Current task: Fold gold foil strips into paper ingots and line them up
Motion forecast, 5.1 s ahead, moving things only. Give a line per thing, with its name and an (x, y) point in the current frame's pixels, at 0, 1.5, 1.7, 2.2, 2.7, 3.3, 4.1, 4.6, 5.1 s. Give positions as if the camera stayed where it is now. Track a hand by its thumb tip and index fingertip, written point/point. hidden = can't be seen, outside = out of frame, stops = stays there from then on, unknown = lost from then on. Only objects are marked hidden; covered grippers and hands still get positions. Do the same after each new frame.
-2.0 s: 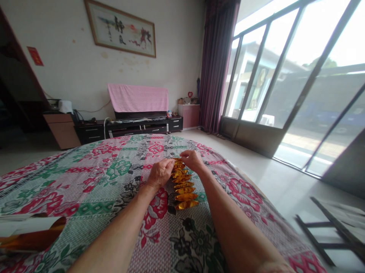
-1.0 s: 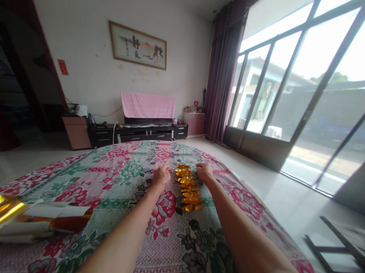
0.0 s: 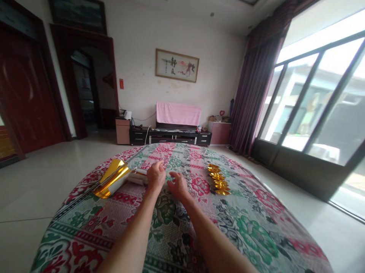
left hand: (161, 166)/(165, 161) (179, 181)/(181, 174) (179, 181)/(183, 178) (184, 185)/(187, 183) (182, 179)/(184, 177) (183, 176)/(183, 174) stops
right hand: (170, 181)/(169, 174) (192, 182)/(188, 178) (191, 183)/(187, 180) (188, 183)/(187, 182) (189, 180)/(189, 176) (189, 181)/(189, 173) (189, 177)/(186, 180) stops

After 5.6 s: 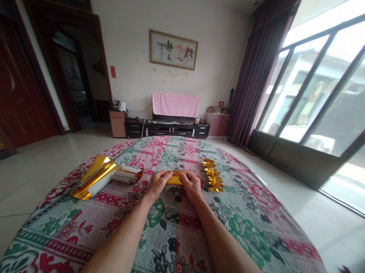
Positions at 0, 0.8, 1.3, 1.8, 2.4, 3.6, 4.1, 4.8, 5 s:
left hand: (172, 173)/(175, 174) (173, 175)/(173, 180) (173, 175)/(172, 180) (174, 177)/(175, 181) (178, 169)/(178, 172) (177, 167)/(178, 170) (177, 168)/(177, 169) stops
right hand: (181, 173)/(179, 178) (177, 177)/(174, 179) (179, 175)/(177, 179) (178, 176)/(176, 180) (183, 172)/(180, 174) (186, 172)/(183, 169) (183, 173)/(180, 171) (180, 175)/(178, 174) (180, 174)/(177, 173)

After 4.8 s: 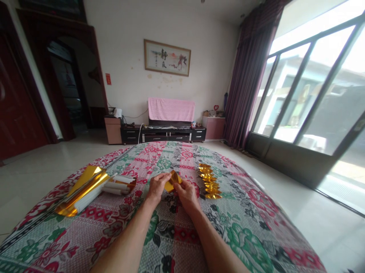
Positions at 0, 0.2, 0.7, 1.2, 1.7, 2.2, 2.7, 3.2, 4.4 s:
right hand: (174, 183)/(172, 181) (175, 182)/(172, 180) (171, 186)/(170, 181) (171, 187)/(170, 184) (171, 189)/(170, 186) (171, 190)/(170, 189) (171, 191)/(171, 192) (171, 190)/(172, 193) (171, 191)/(170, 191)

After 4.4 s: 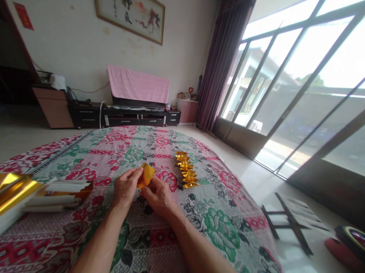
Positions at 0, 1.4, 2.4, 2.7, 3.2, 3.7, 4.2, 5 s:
gold foil strip with white backing: (146, 175) (147, 174) (147, 175) (147, 173) (146, 175) (147, 179) (147, 182) (148, 183)
left hand: (142, 168)/(142, 168) (143, 168)/(143, 169) (144, 168)/(143, 169) (144, 168)/(144, 169) (144, 169)/(144, 170) (145, 171)/(144, 172) (145, 172)/(144, 173) (150, 174)/(150, 173)
right hand: (144, 189)/(143, 189) (146, 189)/(145, 190) (146, 189)/(146, 191) (145, 184)/(145, 189) (146, 181)/(143, 193) (152, 176)/(146, 190) (158, 173)/(153, 184) (156, 174)/(153, 176)

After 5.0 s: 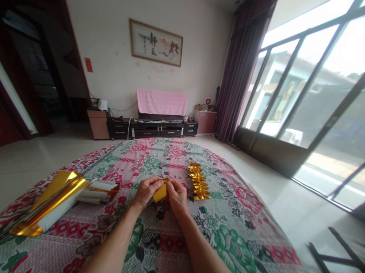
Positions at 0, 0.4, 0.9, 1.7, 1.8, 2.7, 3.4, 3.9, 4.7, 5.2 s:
gold foil strip with white backing: (161, 190) (164, 185) (163, 185) (162, 185) (162, 185) (165, 182) (168, 180) (167, 181) (163, 186) (162, 189)
left hand: (163, 182)/(164, 181) (161, 181)/(164, 180) (158, 179)/(161, 180) (158, 179)/(160, 179) (158, 179)/(160, 179) (160, 183)/(160, 169) (155, 187)/(166, 180) (161, 186)/(168, 184) (158, 190)/(164, 191) (156, 190)/(161, 189)

